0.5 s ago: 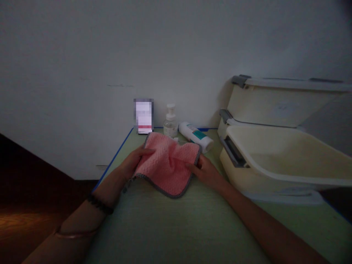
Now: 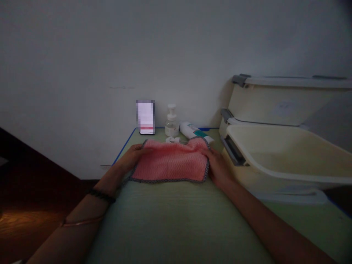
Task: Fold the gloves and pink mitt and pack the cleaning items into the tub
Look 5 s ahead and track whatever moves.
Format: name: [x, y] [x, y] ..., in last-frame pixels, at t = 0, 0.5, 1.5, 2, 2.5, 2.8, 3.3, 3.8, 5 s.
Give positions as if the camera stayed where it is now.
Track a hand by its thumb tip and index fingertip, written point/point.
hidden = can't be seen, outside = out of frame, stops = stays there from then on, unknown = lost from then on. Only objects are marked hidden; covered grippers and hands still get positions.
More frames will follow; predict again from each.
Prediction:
pink cloth with checkered trim: [171, 162] [169, 168] [169, 171] [175, 170] [183, 172] [183, 173] [186, 171] [185, 171] [189, 173]
left hand: [152, 150]/[153, 149] [148, 145]/[149, 140] [154, 157]/[150, 160] [151, 168]/[163, 146] [163, 154]/[161, 153] [156, 174]/[160, 171] [159, 170]/[166, 156] [162, 169]/[167, 164] [165, 171]/[169, 169]

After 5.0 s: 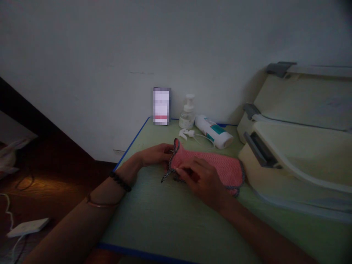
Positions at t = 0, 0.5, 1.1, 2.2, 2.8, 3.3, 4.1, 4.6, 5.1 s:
pink cloth with checkered trim: [205, 166] [205, 166] [206, 167] [200, 123] [213, 127] [243, 140] [258, 129] [271, 126] [277, 127]
left hand: [179, 162]/[183, 160] [176, 157]/[183, 153] [178, 158]/[186, 154] [190, 64]/[189, 55] [203, 77]/[201, 74] [260, 88]/[261, 69] [257, 114]/[241, 105] [257, 114]/[244, 101] [249, 134]/[241, 139]
right hand: [180, 171]/[179, 173] [183, 172]/[184, 174] [179, 177]/[175, 173] [241, 78]/[232, 43] [274, 89]/[277, 93] [261, 98]/[263, 82] [310, 59]/[307, 48] [325, 52]/[326, 46] [337, 46]/[341, 40]

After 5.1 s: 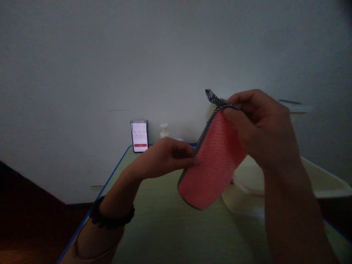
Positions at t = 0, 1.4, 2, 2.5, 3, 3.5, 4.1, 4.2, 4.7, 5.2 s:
pink cloth with checkered trim: [213, 159] [213, 156] [207, 162] [203, 170] [177, 207] [172, 202] [172, 193] [172, 196] [173, 196] [175, 190]
left hand: [199, 165]/[197, 169] [172, 183]/[168, 184] [160, 184]/[170, 173] [187, 158]/[187, 153] [161, 174]/[167, 170] [154, 183]/[160, 174] [159, 167]/[154, 167] [159, 165]/[156, 164] [164, 185]/[171, 178] [166, 191]/[172, 184]
right hand: [226, 111]/[226, 109] [247, 108]/[243, 95] [236, 113]/[234, 101] [196, 136]/[199, 125] [183, 159]/[180, 153] [181, 162]/[175, 153] [175, 159]/[167, 153] [174, 164]/[167, 159] [181, 200]/[179, 202] [183, 228]/[189, 226]

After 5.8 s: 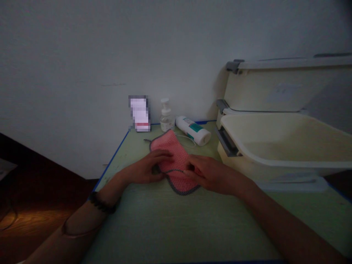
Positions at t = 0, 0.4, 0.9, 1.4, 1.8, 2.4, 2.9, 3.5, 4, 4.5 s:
pink cloth with checkered trim: [175, 161] [173, 178] [174, 180] [164, 170] [160, 184] [162, 171] [161, 169] [161, 160] stops
left hand: [165, 176]/[175, 161] [160, 163]/[163, 162] [144, 180]/[157, 161] [143, 142]/[143, 141] [126, 144]/[120, 159] [144, 153]/[143, 153] [140, 152]/[134, 153] [137, 146]/[132, 139] [136, 145]/[131, 139] [137, 145]/[135, 137]
right hand: [186, 173]/[190, 175] [190, 155]/[189, 158] [196, 146]/[196, 148] [191, 150]/[189, 146] [191, 174]/[190, 176] [190, 163]/[188, 162] [192, 162]/[198, 169] [191, 158]/[195, 139] [195, 156]/[192, 146] [192, 157]/[188, 151]

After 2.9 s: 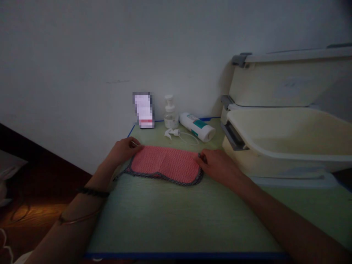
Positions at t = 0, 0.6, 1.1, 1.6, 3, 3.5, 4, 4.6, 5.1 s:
pink cloth with checkered trim: [166, 164] [165, 155] [167, 154] [166, 155] [167, 155] [171, 160] stops
left hand: [144, 147]/[139, 148] [142, 141]/[137, 135] [140, 140]/[136, 135] [141, 141]/[139, 133] [165, 170]/[167, 173] [166, 160]/[170, 148] [169, 163]/[172, 149] [161, 155]/[160, 144] [166, 156]/[169, 145]
right hand: [196, 157]/[202, 164] [195, 154]/[199, 135] [199, 152]/[196, 142] [196, 152]/[192, 147] [184, 173]/[182, 173] [183, 172]/[181, 174] [182, 174]/[179, 155] [182, 176]/[180, 157] [179, 171]/[182, 152]

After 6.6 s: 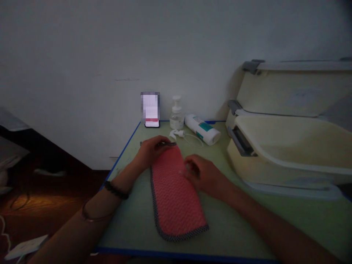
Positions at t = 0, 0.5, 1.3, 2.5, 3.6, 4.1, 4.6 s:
pink cloth with checkered trim: [175, 191] [183, 190] [184, 185] [184, 175] [182, 162] stops
left hand: [171, 147]/[170, 143] [172, 145]/[165, 131] [173, 147]/[172, 135] [171, 158]/[175, 155] [171, 164]/[174, 163] [167, 163]/[172, 164] [167, 166]/[173, 168]
right hand: [183, 173]/[184, 167] [194, 153]/[190, 151] [196, 150]/[194, 148] [198, 162]/[191, 159] [199, 170]/[193, 170] [199, 175]/[196, 177] [202, 178]/[198, 181]

